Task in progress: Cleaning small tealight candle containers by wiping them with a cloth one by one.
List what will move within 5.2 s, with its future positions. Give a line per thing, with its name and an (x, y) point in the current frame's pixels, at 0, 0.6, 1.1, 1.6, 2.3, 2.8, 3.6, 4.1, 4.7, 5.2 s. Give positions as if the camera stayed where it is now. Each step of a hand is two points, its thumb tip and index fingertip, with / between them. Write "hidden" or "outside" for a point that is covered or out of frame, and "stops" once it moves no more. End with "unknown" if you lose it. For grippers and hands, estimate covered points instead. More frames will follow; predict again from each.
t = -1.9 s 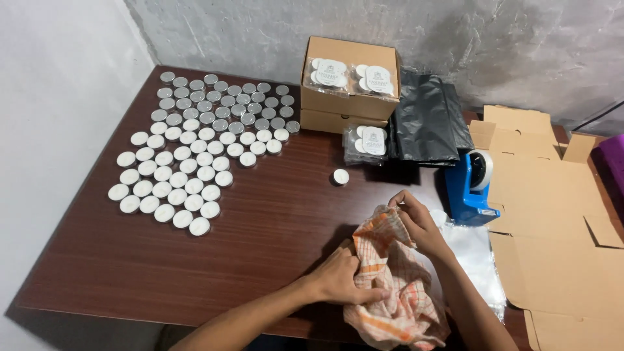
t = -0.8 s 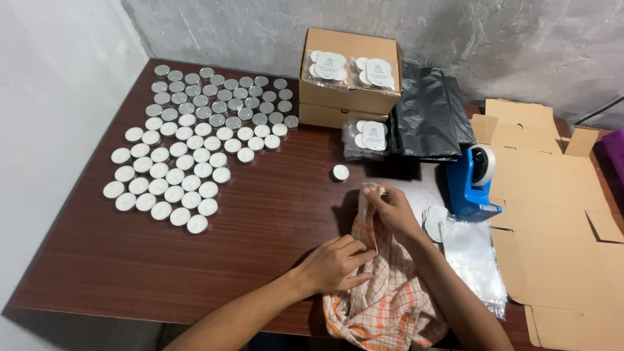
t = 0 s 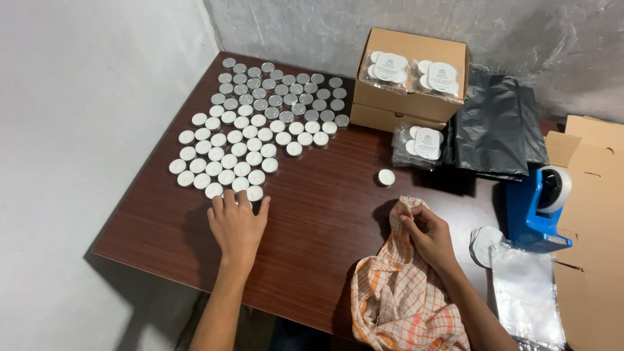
white tealight candle: (254, 193) (269, 195) (357, 216) (393, 212) stops
left hand: (265, 199)/(243, 199) (279, 201)/(257, 192) (360, 232)/(357, 207) (397, 225)/(393, 199) (397, 229)/(395, 202) (395, 229)/(392, 204) (394, 229)/(390, 207) stops
right hand: (403, 218)/(404, 219) (404, 217)/(405, 218) (411, 221)/(406, 200) (408, 217)/(406, 202) (403, 222)/(399, 201) (399, 226)/(398, 201) (401, 228)/(399, 211) (398, 228)/(397, 208) stops

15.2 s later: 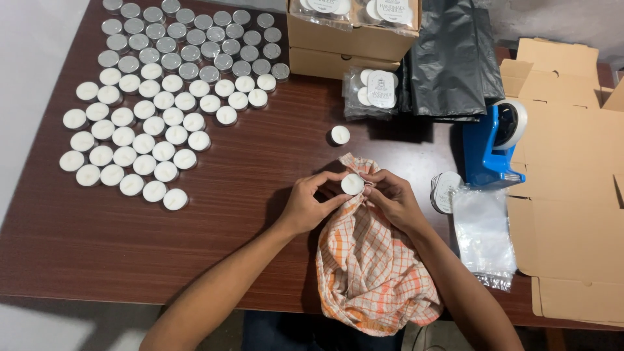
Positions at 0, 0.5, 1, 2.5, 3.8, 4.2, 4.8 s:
left hand: (350, 197)/(348, 175) (351, 195)/(351, 172) (346, 193)/(343, 155) (354, 199)/(350, 174) stops

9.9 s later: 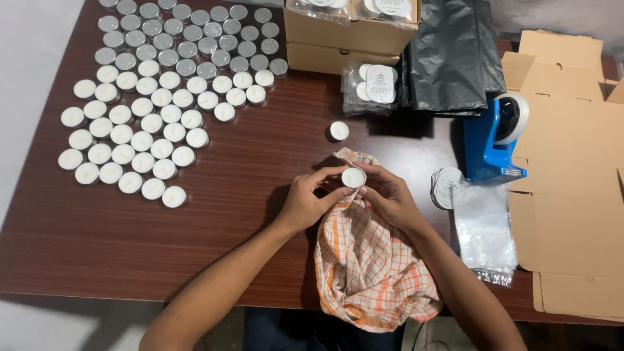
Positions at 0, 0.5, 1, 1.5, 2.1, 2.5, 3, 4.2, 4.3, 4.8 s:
white tealight candle: (353, 177) (351, 177) (351, 178) (348, 179) (349, 178) (351, 179) (353, 173) (350, 179) (350, 178) (321, 151)
left hand: (352, 191)/(349, 165) (347, 188)/(351, 164) (345, 188)/(352, 166) (348, 192)/(339, 172) (348, 191)/(342, 170) (348, 188)/(353, 163) (347, 184)/(347, 163) (349, 190)/(351, 165) (349, 189)/(348, 166) (323, 163)/(313, 144)
right hand: (358, 188)/(355, 164) (361, 186)/(356, 173) (359, 189)/(356, 169) (362, 185)/(356, 176) (363, 184)/(359, 175) (365, 184)/(360, 172) (365, 181)/(363, 169) (365, 183)/(361, 178) (359, 187)/(358, 174) (364, 178)/(362, 171)

